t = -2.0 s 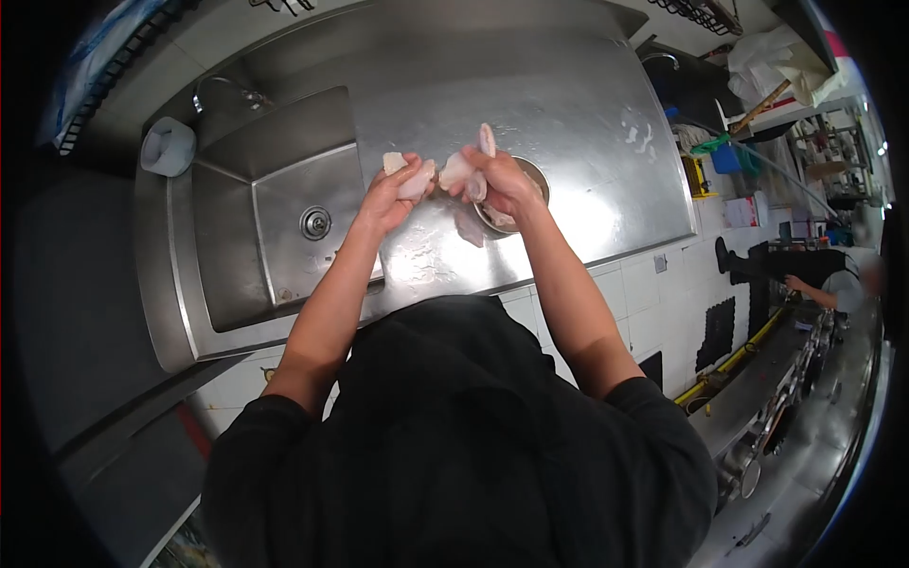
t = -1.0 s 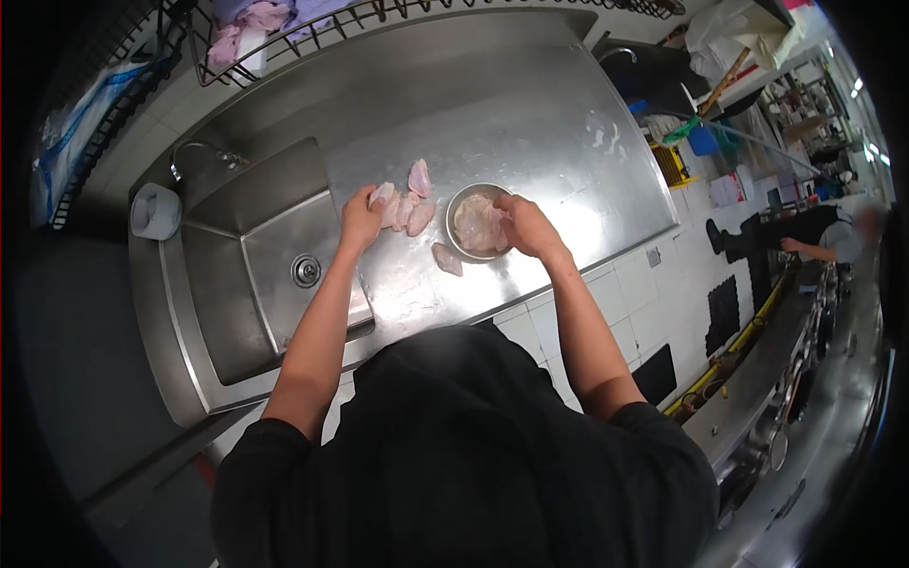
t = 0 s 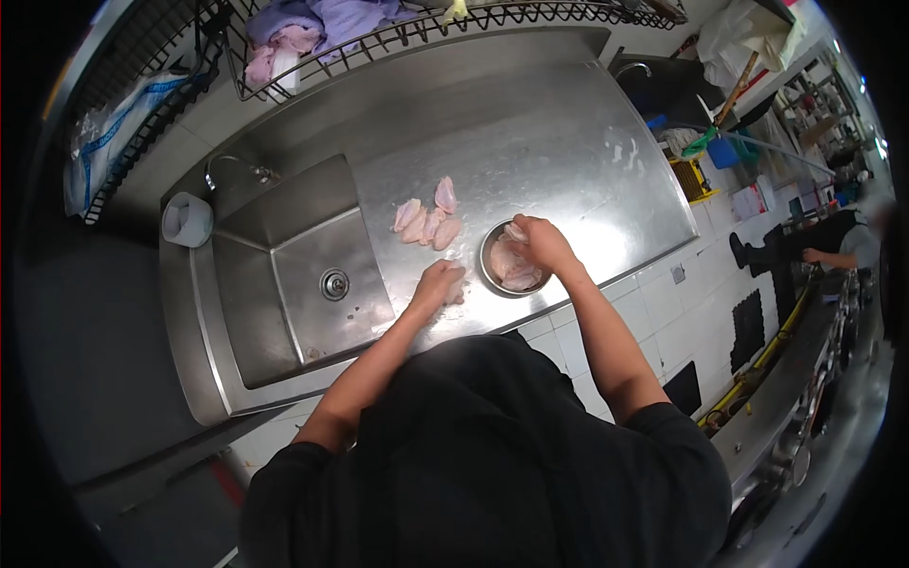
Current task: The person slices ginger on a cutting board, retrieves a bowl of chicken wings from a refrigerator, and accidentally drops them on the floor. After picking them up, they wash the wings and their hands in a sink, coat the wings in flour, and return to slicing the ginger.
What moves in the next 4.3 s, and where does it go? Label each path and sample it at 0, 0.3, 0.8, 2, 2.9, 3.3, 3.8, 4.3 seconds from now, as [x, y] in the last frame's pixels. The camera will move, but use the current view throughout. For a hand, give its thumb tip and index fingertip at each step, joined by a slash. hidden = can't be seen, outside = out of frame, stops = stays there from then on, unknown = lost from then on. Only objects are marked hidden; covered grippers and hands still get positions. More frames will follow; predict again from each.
raw chicken wing: [454, 288] [460, 266] [451, 269] [448, 188] hidden hidden hidden hidden
raw chicken wing: [516, 233] [507, 222] [468, 262] [470, 199] [483, 199] stops
pair of raw chicken wings: hidden hidden [501, 253] [512, 183] [518, 188] stops
raw chicken wing: hidden hidden hidden hidden [514, 244] [533, 246] stops
left hand: [463, 273]/[463, 272] [467, 241]/[473, 238] [454, 246]/[456, 231] [466, 181]/[460, 178] [497, 252]/[502, 231] [509, 260]/[526, 236] [517, 268]/[522, 251] [530, 259]/[537, 237]
right hand: [511, 243]/[516, 228] [493, 218]/[508, 230] [496, 256]/[504, 238] [513, 167]/[519, 164] [518, 255]/[526, 238] [545, 250]/[542, 242] [520, 281]/[529, 246] [518, 255]/[525, 235]

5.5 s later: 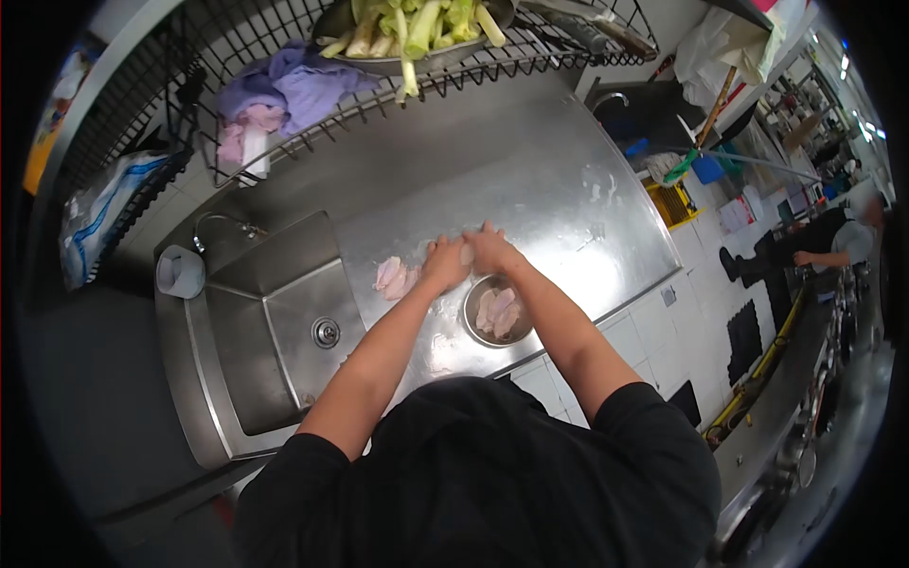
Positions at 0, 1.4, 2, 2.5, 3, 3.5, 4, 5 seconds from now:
handful of raw chicken wings: [391, 275] [391, 275] [415, 282] [433, 287] [498, 298] hidden hidden hidden
handful of raw chicken wings: [411, 280] [411, 280] [441, 295] [454, 302] [514, 316] hidden hidden hidden
raw chicken wing: [464, 254] [489, 314] hidden hidden hidden hidden hidden hidden
pair of raw chicken wings: [472, 251] [494, 310] hidden hidden hidden hidden hidden hidden
left hand: [471, 273]/[462, 239] [479, 323]/[490, 298] [436, 303]/[439, 281] [443, 304]/[448, 287] [499, 319]/[505, 283] [493, 317]/[496, 284] [512, 290]/[504, 288] [507, 295]/[508, 286]
right hand: [479, 272]/[461, 240] [493, 327]/[494, 287] [475, 326]/[477, 292] [474, 324]/[485, 290] [489, 334]/[524, 287] [487, 325]/[507, 284] stops

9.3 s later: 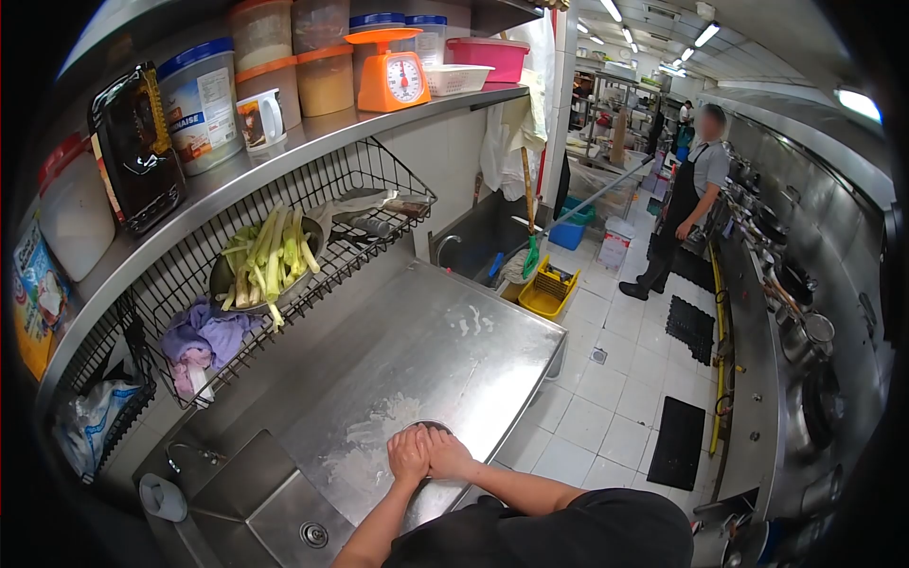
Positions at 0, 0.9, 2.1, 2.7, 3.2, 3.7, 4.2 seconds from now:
small steel bowl: [428, 447] [428, 447] [428, 447] [428, 447] [428, 447] [400, 413] [400, 411]
right hand: [422, 462]/[421, 428] [462, 431]/[475, 405] [287, 524]/[293, 523] [209, 484]/[218, 486] [327, 483]/[335, 489] [418, 422]/[417, 435] [403, 422]/[406, 433]

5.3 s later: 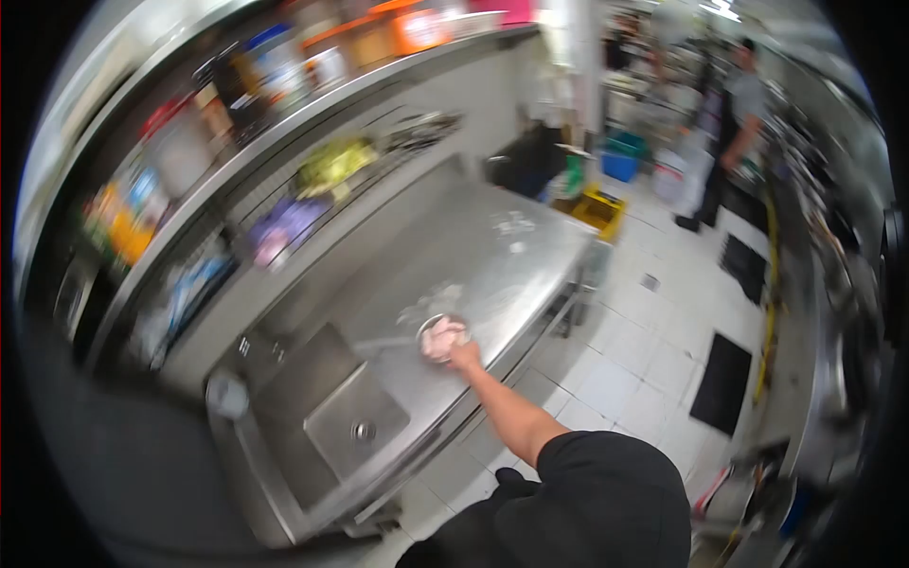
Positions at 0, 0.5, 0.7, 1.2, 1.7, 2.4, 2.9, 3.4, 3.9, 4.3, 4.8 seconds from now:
small steel bowl: hidden [343, 476] [319, 542] outside [230, 535] hidden hidden hidden hidden [232, 534] [231, 534]

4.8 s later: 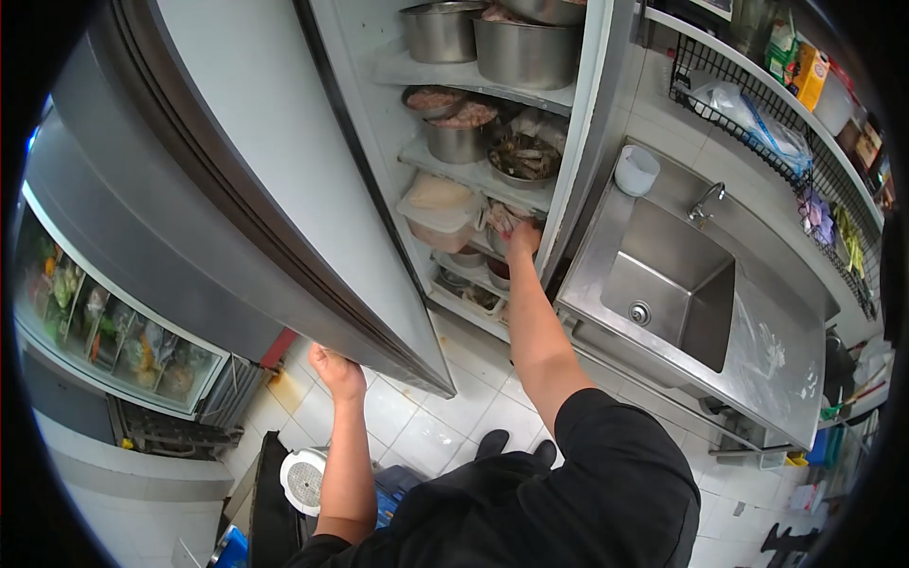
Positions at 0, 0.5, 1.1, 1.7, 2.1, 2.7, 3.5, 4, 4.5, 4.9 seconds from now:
gray refrigerator door: [270, 227] [351, 235] hidden hidden hidden hidden hidden hidden hidden hidden
faucet handle: [697, 213] [697, 213] [697, 213] [697, 213] [697, 213] [703, 215] [707, 213] [706, 214] [758, 242] [758, 242]
left hand: [322, 339]/[340, 332] [383, 320]/[374, 298] [673, 359]/[671, 355] [750, 309]/[746, 289] [694, 290]/[686, 286] [706, 212]/[703, 217] [677, 208]/[683, 215] [705, 219]/[699, 224] [750, 331]/[751, 325] [786, 365]/[791, 346]
right hand: [529, 217]/[522, 220] [538, 370]/[537, 370] [766, 388]/[778, 393] [787, 366]/[796, 362] [765, 334]/[776, 330] [758, 310]/[768, 305] [696, 204]/[689, 205] [780, 380]/[789, 385] [784, 366]/[793, 363] [785, 334]/[787, 324]

